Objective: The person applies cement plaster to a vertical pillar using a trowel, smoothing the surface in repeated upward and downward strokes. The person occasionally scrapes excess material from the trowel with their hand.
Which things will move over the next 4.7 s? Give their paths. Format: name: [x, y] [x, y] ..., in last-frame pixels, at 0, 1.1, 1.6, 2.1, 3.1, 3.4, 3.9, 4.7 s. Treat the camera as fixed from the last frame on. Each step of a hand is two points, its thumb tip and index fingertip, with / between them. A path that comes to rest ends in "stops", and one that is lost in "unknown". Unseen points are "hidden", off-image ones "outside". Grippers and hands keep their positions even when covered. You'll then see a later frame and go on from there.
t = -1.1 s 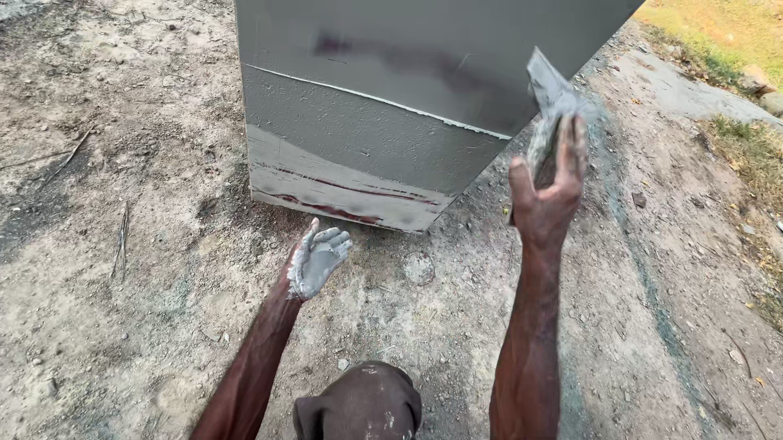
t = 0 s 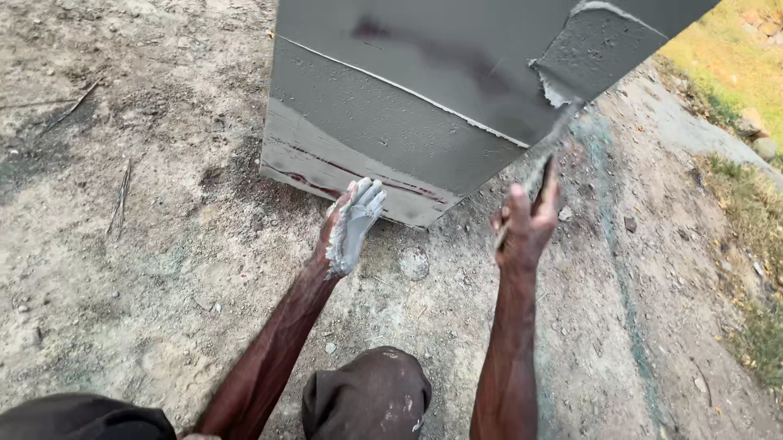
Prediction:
wide plaster-coated trowel: [536, 165] [434, 254] [562, 141] [563, 62] [509, 253] [390, 260] [518, 180] [567, 41]
left hand: [352, 181]/[369, 176] [322, 201]/[379, 201] [322, 198]/[378, 197] [330, 196]/[380, 197] [359, 203]/[409, 203] [327, 201]/[374, 189] [311, 189]/[359, 178] [322, 188]/[366, 185]
right hand: [513, 185]/[560, 161] [443, 277]/[419, 258] [548, 190]/[575, 141] [564, 117]/[553, 80] [534, 281]/[489, 249] [394, 298]/[397, 253] [512, 216]/[520, 171] [580, 95]/[562, 62]

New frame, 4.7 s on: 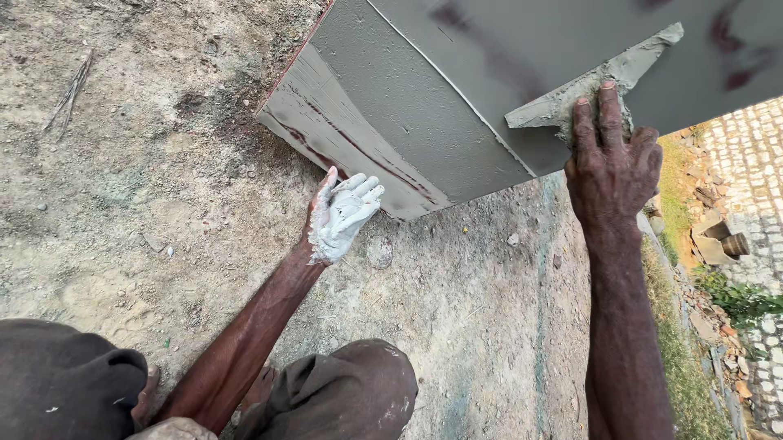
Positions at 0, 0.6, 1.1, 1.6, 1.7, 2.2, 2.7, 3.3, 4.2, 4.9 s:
wide plaster-coated trowel: [595, 95] [401, 256] [317, 277] [372, 146] [373, 94] [355, 75] [388, 121] [453, 201] [354, 278] [334, 100]
left hand: [331, 157]/[369, 166] [311, 187]/[376, 198] [338, 197]/[350, 203] [217, 165]/[255, 172] [225, 181]/[263, 186] [265, 199]/[290, 206] [259, 195]/[281, 209] [231, 192]/[260, 204] [362, 205]/[370, 215] [230, 200]/[261, 198]
right hand: [587, 146]/[586, 112] [421, 286]/[387, 249] [321, 297]/[319, 269] [371, 196]/[382, 151] [382, 153]/[377, 105] [386, 118]/[363, 83] [403, 160]/[386, 129] [444, 232]/[449, 210] [381, 290]/[347, 279] [334, 150]/[335, 106]

